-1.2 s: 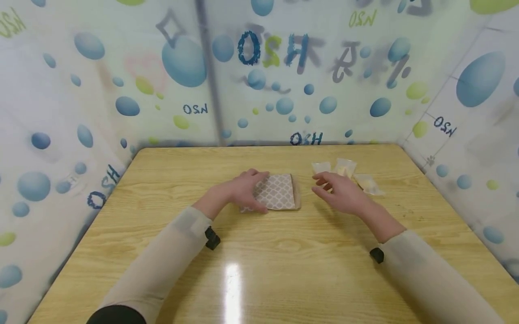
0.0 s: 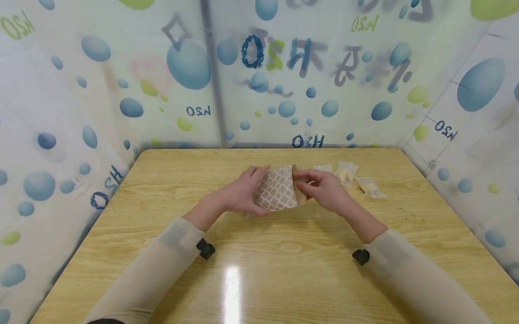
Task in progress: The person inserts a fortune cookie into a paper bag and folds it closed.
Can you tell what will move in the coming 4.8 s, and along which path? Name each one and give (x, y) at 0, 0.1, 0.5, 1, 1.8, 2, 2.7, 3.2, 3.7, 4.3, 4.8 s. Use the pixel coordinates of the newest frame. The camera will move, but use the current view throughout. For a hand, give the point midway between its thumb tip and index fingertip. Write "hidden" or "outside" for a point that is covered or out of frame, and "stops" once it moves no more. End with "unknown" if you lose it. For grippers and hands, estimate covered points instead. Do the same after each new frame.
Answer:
patterned brown paper bag: (277, 190) (277, 189) (275, 187) (273, 187) stops
wrapped fortune cookie: (371, 187) (371, 187) (371, 187) (371, 187) (371, 187) (371, 187) (371, 187) (372, 187) (373, 191) (361, 189) (331, 182)
right hand: (291, 181) (290, 180) (290, 181) (292, 181) (294, 181) (294, 181) (362, 171) (368, 180) (364, 188) (351, 186) (328, 177)

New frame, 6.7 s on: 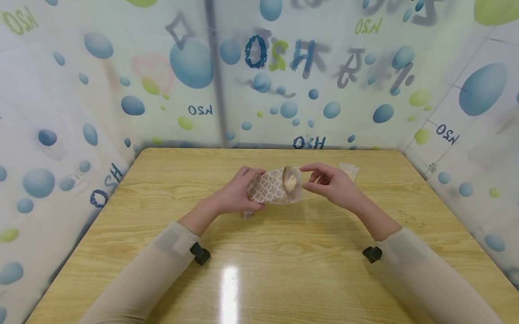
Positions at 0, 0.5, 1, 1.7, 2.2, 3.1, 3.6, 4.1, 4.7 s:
wrapped fortune cookie: (349, 173) (349, 173) (349, 173) (349, 173) (349, 173) (348, 176) (351, 182) (360, 186) (341, 186)
right hand: (298, 179) (297, 182) (292, 183) (287, 184) (317, 178) (343, 172) (344, 181) (349, 182) (335, 179)

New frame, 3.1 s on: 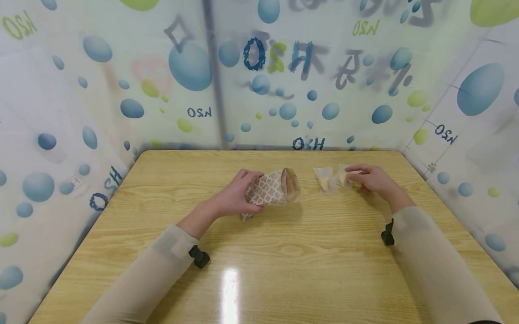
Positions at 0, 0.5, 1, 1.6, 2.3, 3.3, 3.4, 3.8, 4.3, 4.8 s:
wrapped fortune cookie: (347, 176) (350, 183) (360, 187) (341, 187) (312, 185) (294, 185) (294, 185) stops
right hand: (342, 173) (344, 182) (348, 183) (334, 180) (308, 178) (289, 179) (287, 179) (285, 180) (286, 177) (283, 182)

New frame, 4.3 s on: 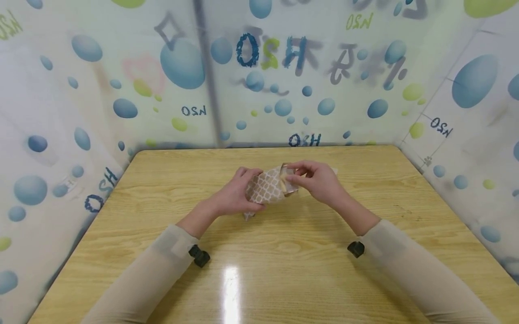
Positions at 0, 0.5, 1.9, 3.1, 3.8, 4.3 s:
wrapped fortune cookie: (333, 173) (333, 173) (333, 173) (333, 173) (324, 179) (322, 180)
right hand: (282, 174) (279, 179) (279, 182) (318, 170) (316, 178) (314, 177)

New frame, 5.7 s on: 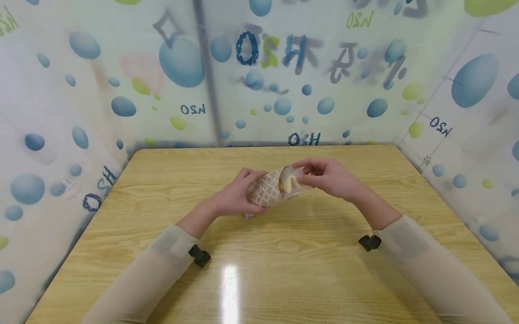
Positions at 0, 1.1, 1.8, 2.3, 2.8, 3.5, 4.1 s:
patterned brown paper bag: (268, 189) (268, 190) (269, 190) (269, 189) (268, 189) (266, 181) (282, 180)
wrapped fortune cookie: (293, 182) (286, 182) (285, 182) (283, 185) (282, 183) (284, 176) (286, 170)
left hand: (263, 192) (265, 189) (264, 189) (264, 189) (264, 190) (261, 182) (269, 172)
right hand: (291, 174) (280, 180) (285, 178) (280, 183) (278, 185) (289, 161) (284, 172)

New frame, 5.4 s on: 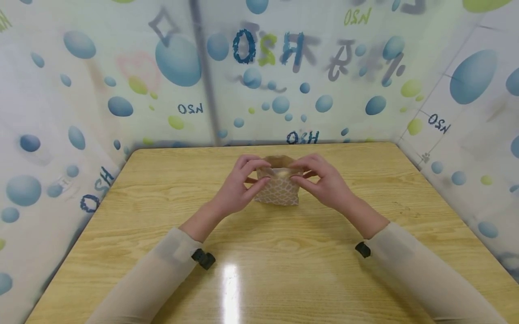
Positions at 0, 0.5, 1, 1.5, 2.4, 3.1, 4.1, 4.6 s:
patterned brown paper bag: (277, 184) (277, 184) (277, 184) (278, 188) (278, 188) (279, 195) (280, 201) (281, 202)

